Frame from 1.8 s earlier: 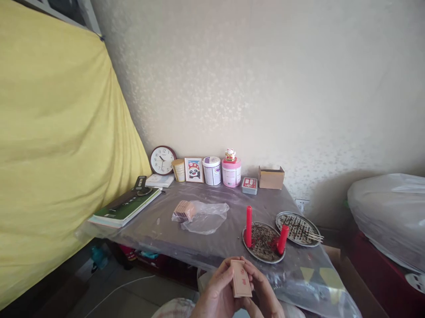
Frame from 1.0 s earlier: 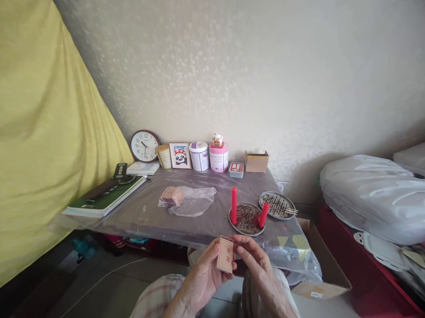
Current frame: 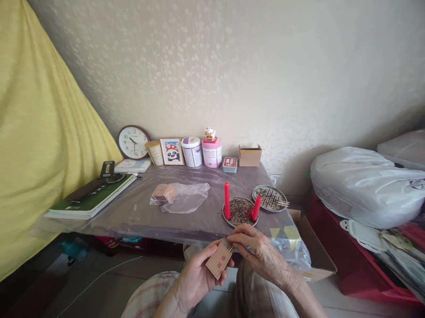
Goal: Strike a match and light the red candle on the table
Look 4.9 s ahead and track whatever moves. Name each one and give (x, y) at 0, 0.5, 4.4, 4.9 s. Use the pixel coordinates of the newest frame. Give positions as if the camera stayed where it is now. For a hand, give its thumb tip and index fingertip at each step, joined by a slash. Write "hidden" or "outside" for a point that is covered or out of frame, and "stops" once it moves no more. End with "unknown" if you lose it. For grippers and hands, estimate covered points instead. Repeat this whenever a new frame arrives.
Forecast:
small tan matchbox: (220, 260) (219, 264) (221, 241) (222, 241)
wooden matchstick: hidden hidden (253, 235) (244, 236)
left hand: (216, 244)/(227, 242) (216, 248)/(229, 247) (219, 249)/(220, 235) (220, 250)/(222, 234)
right hand: (236, 242)/(227, 242) (233, 251)/(234, 258) (248, 239)/(252, 228) (247, 242)/(243, 232)

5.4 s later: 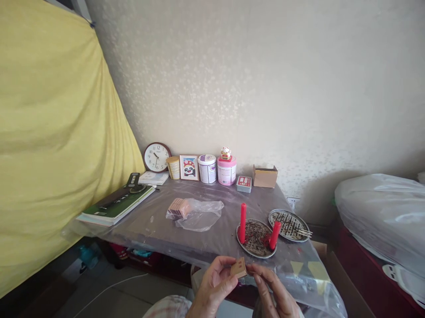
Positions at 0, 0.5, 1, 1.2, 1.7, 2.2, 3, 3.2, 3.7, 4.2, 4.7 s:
small tan matchbox: (238, 269) (236, 267) (236, 265) (236, 265) (236, 266) (236, 266) (232, 264) (231, 262) (232, 263) (230, 260) (229, 264)
wooden matchstick: (252, 271) (250, 269) (250, 269) (250, 269) (250, 270) (250, 269) (251, 266) (250, 263) (244, 266) (242, 261) (252, 256)
left hand: (235, 278)/(236, 264) (233, 275)/(234, 263) (233, 274)/(232, 261) (234, 273)/(232, 262) (233, 272)/(231, 265) (233, 273)/(232, 265) (229, 270)/(230, 263) (228, 266)/(230, 261) (228, 266)/(231, 262) (225, 263)/(229, 260) (223, 262)/(227, 260)
right hand: (257, 284)/(252, 270) (258, 283)/(252, 270) (256, 281)/(253, 274) (257, 281)/(253, 273) (257, 281)/(253, 273) (255, 290)/(251, 273) (260, 271)/(257, 265) (258, 271)/(254, 265) (251, 274)/(244, 266) (250, 269)/(245, 266) (254, 256)/(250, 254)

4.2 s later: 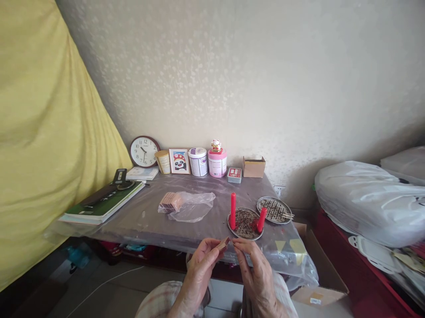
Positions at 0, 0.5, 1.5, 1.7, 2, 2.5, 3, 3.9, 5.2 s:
small tan matchbox: (222, 245) (220, 248) (218, 243) (219, 245) (214, 240) (212, 239) stops
wooden matchstick: (232, 244) (241, 239) (237, 248) (239, 236) (241, 229) (248, 225) (250, 223) (247, 204) (241, 196)
left hand: (217, 247)/(221, 244) (215, 247)/(219, 244) (213, 246)/(217, 244) (212, 245)/(217, 243) (207, 241)/(212, 240) (203, 239)/(209, 239) (205, 240)/(209, 239) (205, 240)/(210, 240) (201, 239)/(207, 239)
right hand: (240, 251)/(235, 248) (244, 239)/(239, 238) (239, 252)/(235, 249) (242, 236)/(238, 235) (249, 234)/(247, 233) (256, 228)/(254, 231) (257, 226)/(256, 228) (255, 207)/(255, 209) (247, 196)/(248, 199)

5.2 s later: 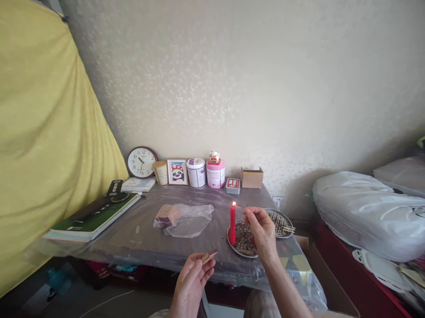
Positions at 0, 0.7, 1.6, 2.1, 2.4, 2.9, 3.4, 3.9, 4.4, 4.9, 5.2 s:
small tan matchbox: (209, 257) (209, 257) (208, 257) (208, 257) (208, 258) (210, 258) (212, 258) (212, 258) (212, 258) (215, 259) (217, 263)
wooden matchstick: (240, 208) (241, 207) (240, 207) (241, 207) (262, 201) (352, 209) (295, 225) (289, 228) (288, 228) hidden hidden
left hand: (199, 258)/(205, 257) (199, 257)/(205, 257) (199, 257)/(205, 257) (199, 258)/(204, 257) (199, 257)/(204, 257) (200, 258)/(205, 257) (203, 258)/(208, 256) (203, 257)/(208, 256) (203, 257)/(207, 257) (205, 258)/(209, 258) (215, 267)/(216, 264)
right hand: (247, 209)/(247, 212) (248, 209)/(249, 210) (246, 210)/(248, 211) (247, 209)/(249, 212) (275, 204)/(273, 209) (339, 208)/(325, 216) (300, 221)/(300, 228) (292, 224)/(292, 225) (291, 223)/(291, 223) (274, 251)/(269, 259) (225, 276)/(221, 264)

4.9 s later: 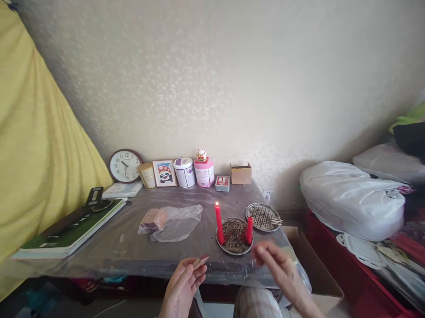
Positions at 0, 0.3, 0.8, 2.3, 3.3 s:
small tan matchbox: (200, 262) (201, 266) (200, 273) (202, 276) (204, 275)
left hand: (189, 262)/(195, 261) (199, 271)/(202, 267) (200, 280)/(198, 273) (202, 282)/(202, 273) (203, 283)/(204, 274)
right hand: (259, 247)/(254, 256) (209, 279)/(206, 266) (207, 284)/(206, 272) (210, 284)/(209, 276) (211, 284)/(210, 274)

